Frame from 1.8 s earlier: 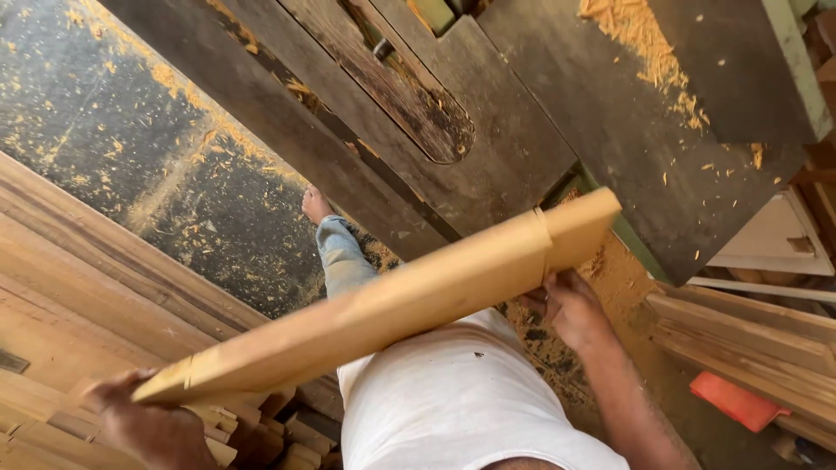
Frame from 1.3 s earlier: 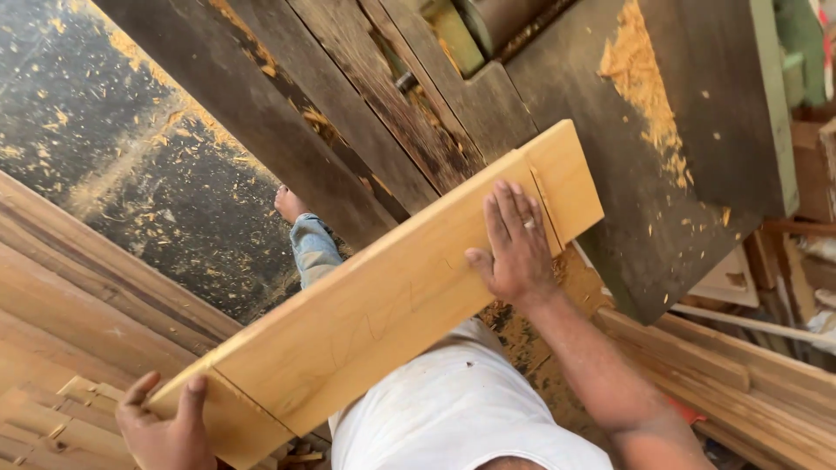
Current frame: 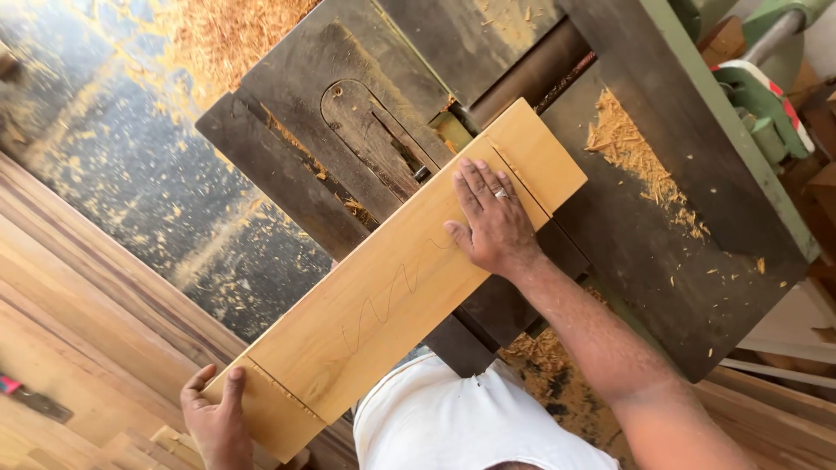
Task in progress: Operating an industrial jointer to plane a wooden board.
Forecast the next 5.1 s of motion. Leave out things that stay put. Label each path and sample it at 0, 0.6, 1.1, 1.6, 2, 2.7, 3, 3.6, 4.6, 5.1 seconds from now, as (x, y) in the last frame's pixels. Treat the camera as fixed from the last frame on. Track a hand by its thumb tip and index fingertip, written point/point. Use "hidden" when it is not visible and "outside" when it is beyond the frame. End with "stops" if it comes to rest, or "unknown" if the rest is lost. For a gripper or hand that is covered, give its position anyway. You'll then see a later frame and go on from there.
light wooden board with tenoned ends: (392, 281) (398, 268) (371, 239) (377, 244) (438, 267) (450, 314) (446, 325) (424, 311) (388, 292) (377, 281)
left hand: (235, 368)/(212, 369) (233, 359)/(212, 358) (212, 353)/(192, 356) (376, 402)/(378, 406) (382, 362)/(385, 358) (279, 369)/(249, 358) (293, 402)/(257, 397) (265, 405)/(247, 406) (222, 396)/(208, 399) (212, 392)/(200, 394)
right hand: (447, 223)/(460, 171) (442, 214)/(456, 161) (398, 176)/(405, 120) (339, 220)/(340, 162) (451, 340)/(428, 300) (535, 358)/(533, 304) (504, 300)/(519, 245) (466, 272)/(478, 221) (430, 251)/(439, 196) (415, 238)/(424, 183)

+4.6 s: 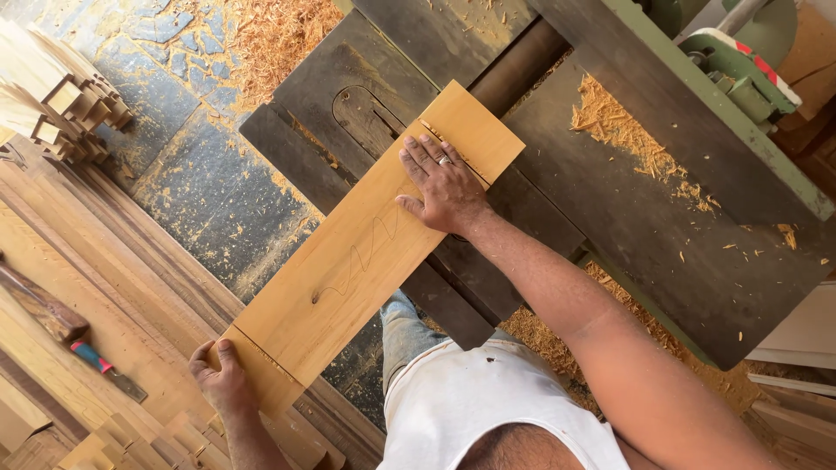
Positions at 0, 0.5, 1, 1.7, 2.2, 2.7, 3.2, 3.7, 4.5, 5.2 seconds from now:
light wooden board with tenoned ends: (370, 248) (359, 237) (357, 231) (353, 227) (354, 225) (343, 243) (368, 333) (352, 325) (383, 331) (395, 275)
left hand: (222, 340)/(213, 345) (213, 334)/(206, 338) (207, 323)/(198, 328) (208, 317)/(199, 322) (212, 323)/(201, 328) (224, 365)/(214, 371) outside/(195, 443) (133, 456)/(172, 430) (258, 368)/(228, 363) (262, 353)/(241, 356)
right hand: (400, 199)/(407, 149) (385, 188)/(393, 137) (382, 179)/(389, 129) (383, 174)/(389, 125) (378, 168)/(381, 120) (362, 186)/(357, 136) (471, 259)/(512, 211) (491, 246)/(498, 220) (516, 275)/(530, 243) (434, 235)/(443, 186)

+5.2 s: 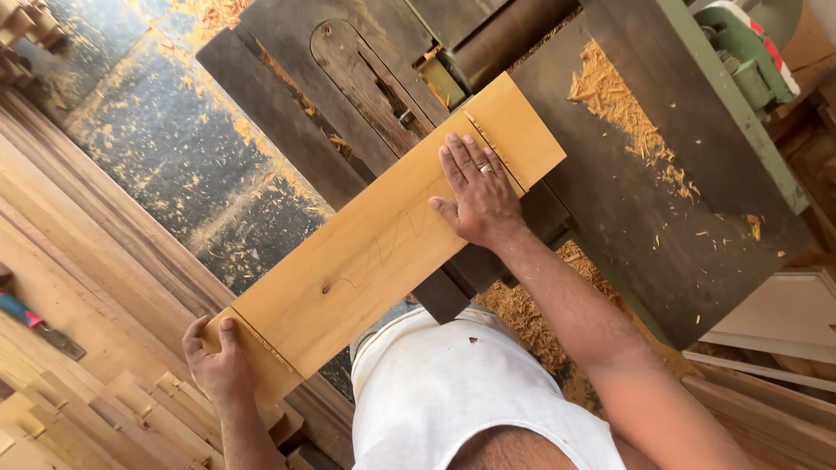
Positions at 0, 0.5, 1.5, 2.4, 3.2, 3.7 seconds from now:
light wooden board with tenoned ends: (385, 242) (380, 224) (360, 194) (352, 188) (348, 187) (350, 204)
left hand: (229, 318)/(204, 320) (217, 304)/(196, 306) (195, 280)/(173, 286) (189, 278)/(167, 283) (189, 279)/(167, 284) (218, 319)/(199, 325)
right hand: (433, 201)/(448, 147) (426, 185)/(442, 129) (402, 148)/(416, 92) (394, 139)/(409, 80) (386, 134)/(399, 75) (382, 144)/(385, 84)

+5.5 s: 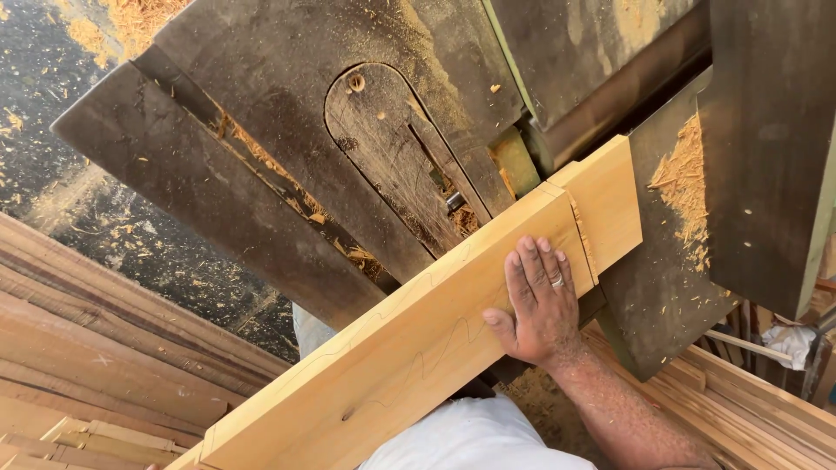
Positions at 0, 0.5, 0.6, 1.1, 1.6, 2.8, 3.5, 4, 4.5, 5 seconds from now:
light wooden board with tenoned ends: (411, 346) (402, 342) (401, 340) (413, 325) (412, 308) (411, 263) (402, 252) (336, 347) (349, 391) (369, 375)
right hand: (489, 312)/(516, 251) (484, 304)/(510, 243) (482, 301)/(507, 240) (475, 293)/(506, 232) (471, 278)/(504, 213) (472, 245)/(506, 169) (465, 232)/(497, 153) (396, 382)/(395, 358) outside (465, 424)/(470, 356)

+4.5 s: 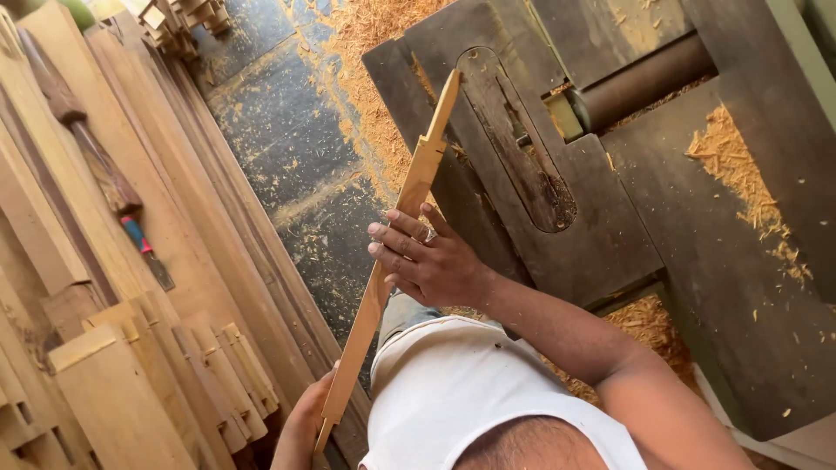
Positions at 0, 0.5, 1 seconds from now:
light wooden board with tenoned ends: (388, 261) (407, 250) (428, 310)
left hand: (336, 361)/(353, 368) (315, 345)/(318, 355) (241, 446)/(273, 429)
right hand: (387, 277)/(374, 249) (466, 202)/(482, 175) (524, 236)/(500, 226)

